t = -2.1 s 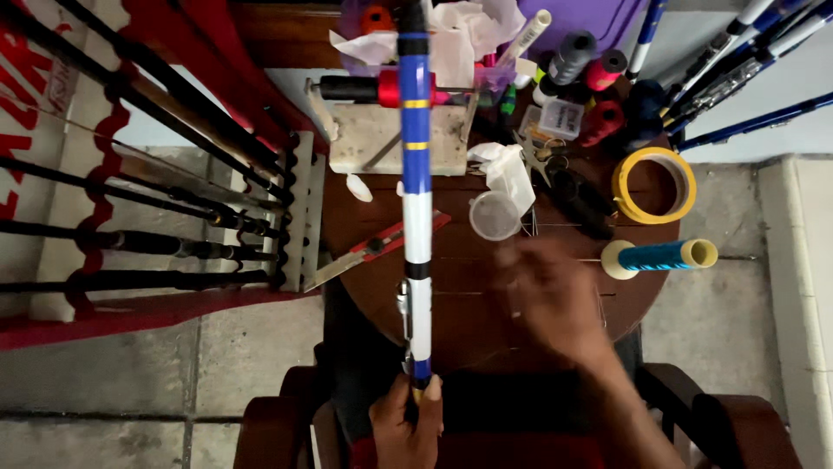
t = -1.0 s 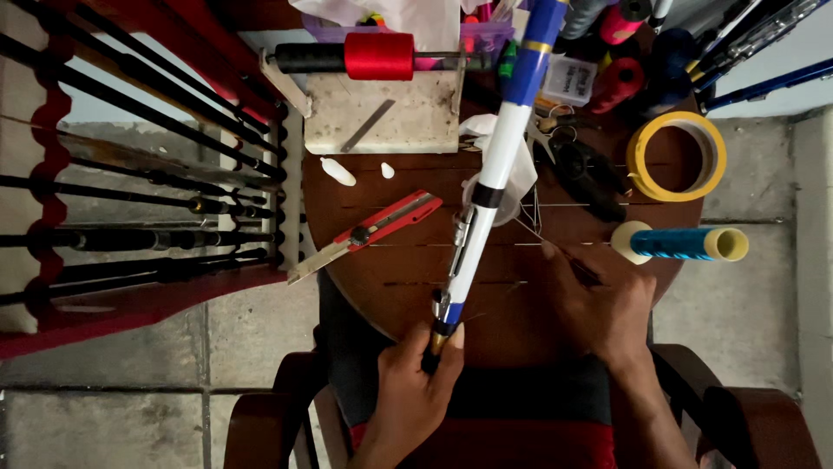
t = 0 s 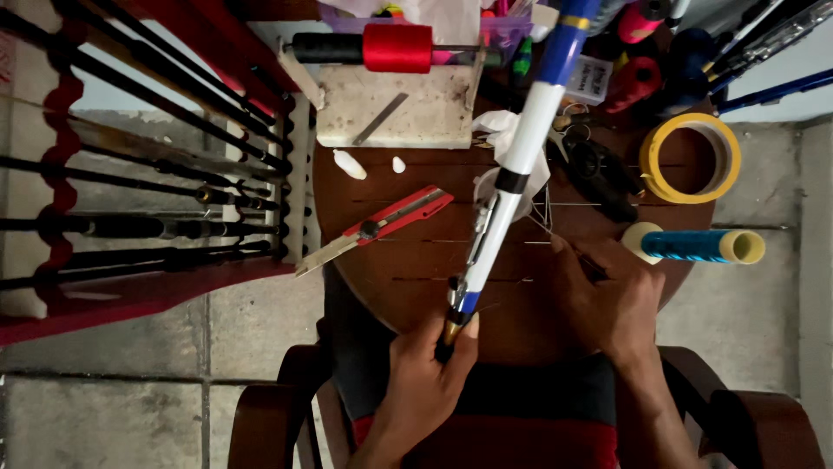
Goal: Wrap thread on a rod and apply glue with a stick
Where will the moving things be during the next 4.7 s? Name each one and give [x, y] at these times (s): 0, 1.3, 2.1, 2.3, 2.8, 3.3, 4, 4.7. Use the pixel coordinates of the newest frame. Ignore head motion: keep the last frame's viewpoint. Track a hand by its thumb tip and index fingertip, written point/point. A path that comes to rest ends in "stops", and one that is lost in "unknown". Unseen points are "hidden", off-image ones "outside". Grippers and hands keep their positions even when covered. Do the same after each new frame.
blue and white telescopic fishing rod: [512, 182] [579, 184] [527, 176] [512, 181] [513, 177] [522, 174] [556, 183] [562, 183]
thin glue stick: [547, 231] [517, 369] [561, 269] [553, 236] [542, 233] [544, 237] [505, 363] [512, 364]
left hand: [473, 330]/[460, 338] [498, 339]/[468, 347] [471, 337]/[448, 341] [466, 333]/[442, 340] [469, 327]/[449, 332] [470, 326]/[448, 336] [482, 337]/[455, 345] [485, 337]/[458, 344]
right hand: [560, 243]/[561, 243] [555, 383]/[558, 385] [596, 297]/[600, 299] [582, 253]/[582, 257] [561, 248]/[564, 252] [575, 259]/[574, 264] [546, 381]/[553, 381] [547, 384]/[555, 378]

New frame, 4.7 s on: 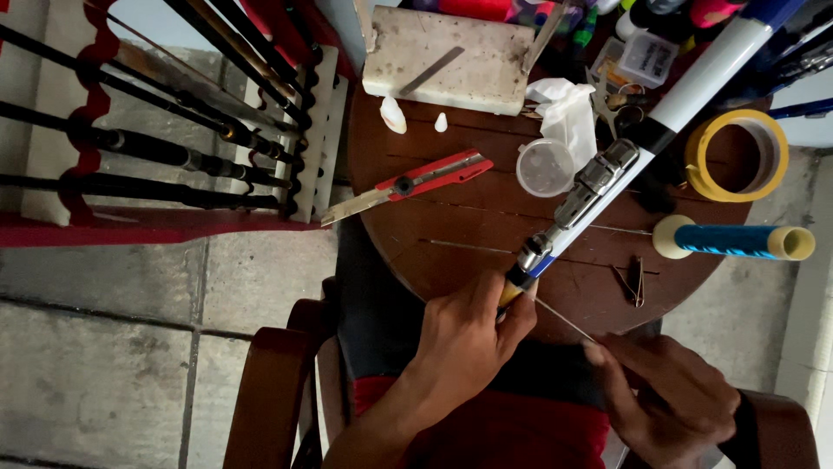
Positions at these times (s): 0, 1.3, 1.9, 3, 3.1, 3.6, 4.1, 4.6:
blue and white telescopic fishing rod: [643, 146] [646, 149] [761, 145] [741, 156] [736, 156] stops
thin glue stick: [568, 322] [453, 197] stops
metal nail clipper: [634, 283] [634, 283] hidden [653, 300] [649, 298] [644, 297] [641, 297] [649, 300]
left hand: [532, 297]/[502, 302] [529, 319]/[515, 295] [600, 336]/[566, 344] [607, 313]/[589, 296] [605, 311]/[585, 296] stops
right hand: [591, 350]/[600, 345] [492, 285]/[507, 287] [648, 294]/[658, 261] [650, 339]/[686, 291] [648, 334]/[685, 290] [648, 330]/[677, 291] [647, 331]/[675, 292] [653, 327]/[674, 293]

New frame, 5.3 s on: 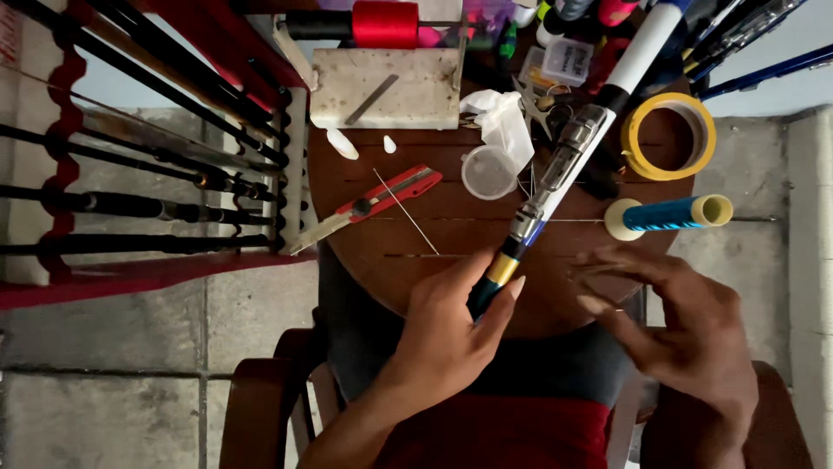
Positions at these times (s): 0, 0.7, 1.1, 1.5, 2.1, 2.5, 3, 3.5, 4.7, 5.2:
blue and white telescopic fishing rod: [599, 120] [583, 121] [609, 127] [618, 129] [593, 119] [585, 117] [617, 127] [603, 131] [607, 131] [611, 132]
metal nail clipper: [596, 275] [633, 257] [617, 295] [592, 299] [578, 312] [571, 316] [594, 311] [563, 319] [555, 321] [557, 323]
left hand: [520, 285]/[498, 289] [511, 286]/[499, 290] [535, 295]/[523, 293] [544, 303]/[538, 303] [525, 308]/[530, 287] [523, 293]/[524, 291] [534, 300]/[520, 290] [535, 309]/[526, 314] [531, 309]/[527, 311] [533, 309]/[532, 305]
right hand: [586, 306]/[606, 254] [594, 272]/[604, 265] [637, 297]/[628, 289] [587, 326]/[638, 304] [563, 340]/[614, 328] [559, 345]/[601, 331] [580, 335]/[637, 323] [548, 346]/[603, 337] [548, 351]/[594, 339] [552, 347]/[595, 339]

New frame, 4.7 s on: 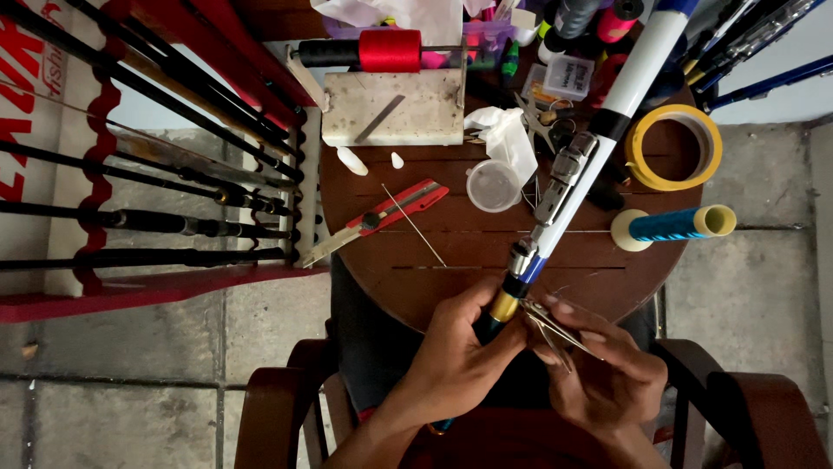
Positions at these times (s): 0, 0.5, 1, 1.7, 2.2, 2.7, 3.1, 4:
blue and white telescopic fishing rod: [597, 143] [601, 144] [603, 144] [576, 144] [529, 140] [554, 154] [611, 171] [666, 178]
metal nail clipper: [554, 328] [555, 329] [557, 327] [624, 363] [575, 274] [585, 302] stops
left hand: [529, 316]/[525, 318] [530, 316]/[530, 312] [538, 313]/[531, 311] [524, 306]/[520, 317] [509, 305]/[503, 319] [520, 325]/[511, 336] [526, 332]/[504, 312] [530, 317]/[535, 339]
right hand: [549, 358]/[593, 346] [552, 354]/[593, 345] [555, 350]/[594, 343] [629, 366]/[672, 331] [560, 283]/[582, 280] [536, 331]/[522, 305] [591, 269]/[566, 266] [587, 259]/[572, 273]

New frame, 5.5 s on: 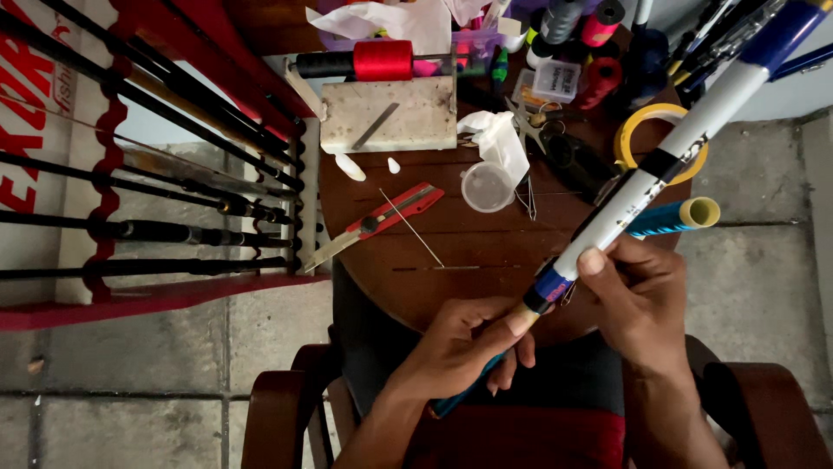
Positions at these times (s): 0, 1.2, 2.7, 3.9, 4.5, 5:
blue and white telescopic fishing rod: [655, 171] [676, 177] [535, 143] [379, 154] [447, 135] [446, 134]
thin glue stick: [411, 228] [411, 228] [411, 228] [440, 218] [517, 204] [515, 205]
left hand: [526, 315]/[534, 343] [528, 316]/[544, 310] [477, 309]/[496, 307] [383, 307]/[386, 298] [438, 279]/[430, 277] [438, 277]/[426, 275]
right hand: [587, 250]/[579, 270] [591, 249]/[596, 273] [518, 267]/[523, 246] [460, 251]/[461, 239] [538, 223]/[544, 226] [535, 224]/[539, 227]

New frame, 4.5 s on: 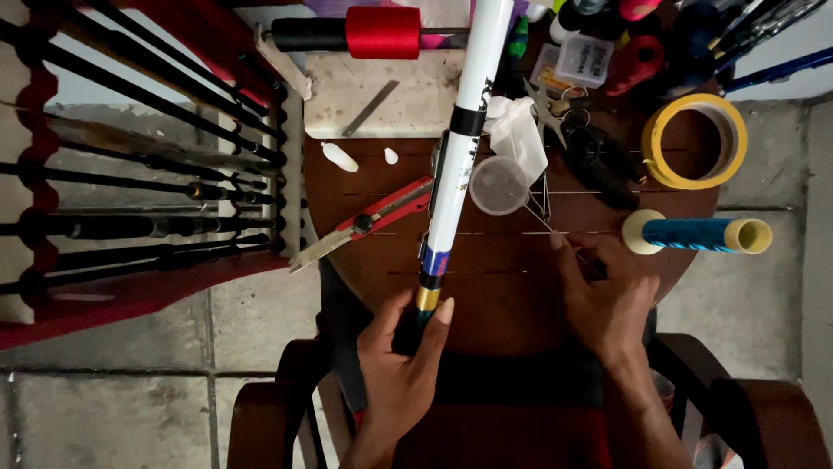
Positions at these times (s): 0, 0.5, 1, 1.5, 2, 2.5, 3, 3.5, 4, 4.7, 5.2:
blue and white telescopic fishing rod: [463, 135] [461, 133] [521, 125] [580, 139] [583, 143] [585, 141] [405, 159] [382, 206] [518, 241] [573, 302] [538, 290]
thin glue stick: [540, 219] [539, 221] [543, 240] [552, 341] [553, 345] [553, 341] [465, 250] [441, 248] [416, 246] stops
left hand: [448, 309]/[437, 303] [448, 305]/[433, 299] [472, 311]/[459, 284] [503, 337]/[494, 302] [503, 345]/[497, 303] [501, 343]/[500, 324] [422, 345]/[404, 341] [404, 363]/[403, 362] [487, 387]/[474, 398] [568, 386]/[546, 289] [557, 384]/[546, 346]
right hand: [560, 238]/[565, 239] [557, 239]/[560, 240] [572, 267]/[574, 274] [574, 356]/[588, 356] [572, 360]/[585, 359] [578, 358]/[591, 357] [488, 282]/[492, 275] [410, 240]/[421, 237] [588, 306]/[541, 274] [535, 361]/[559, 304] [582, 355]/[539, 288]

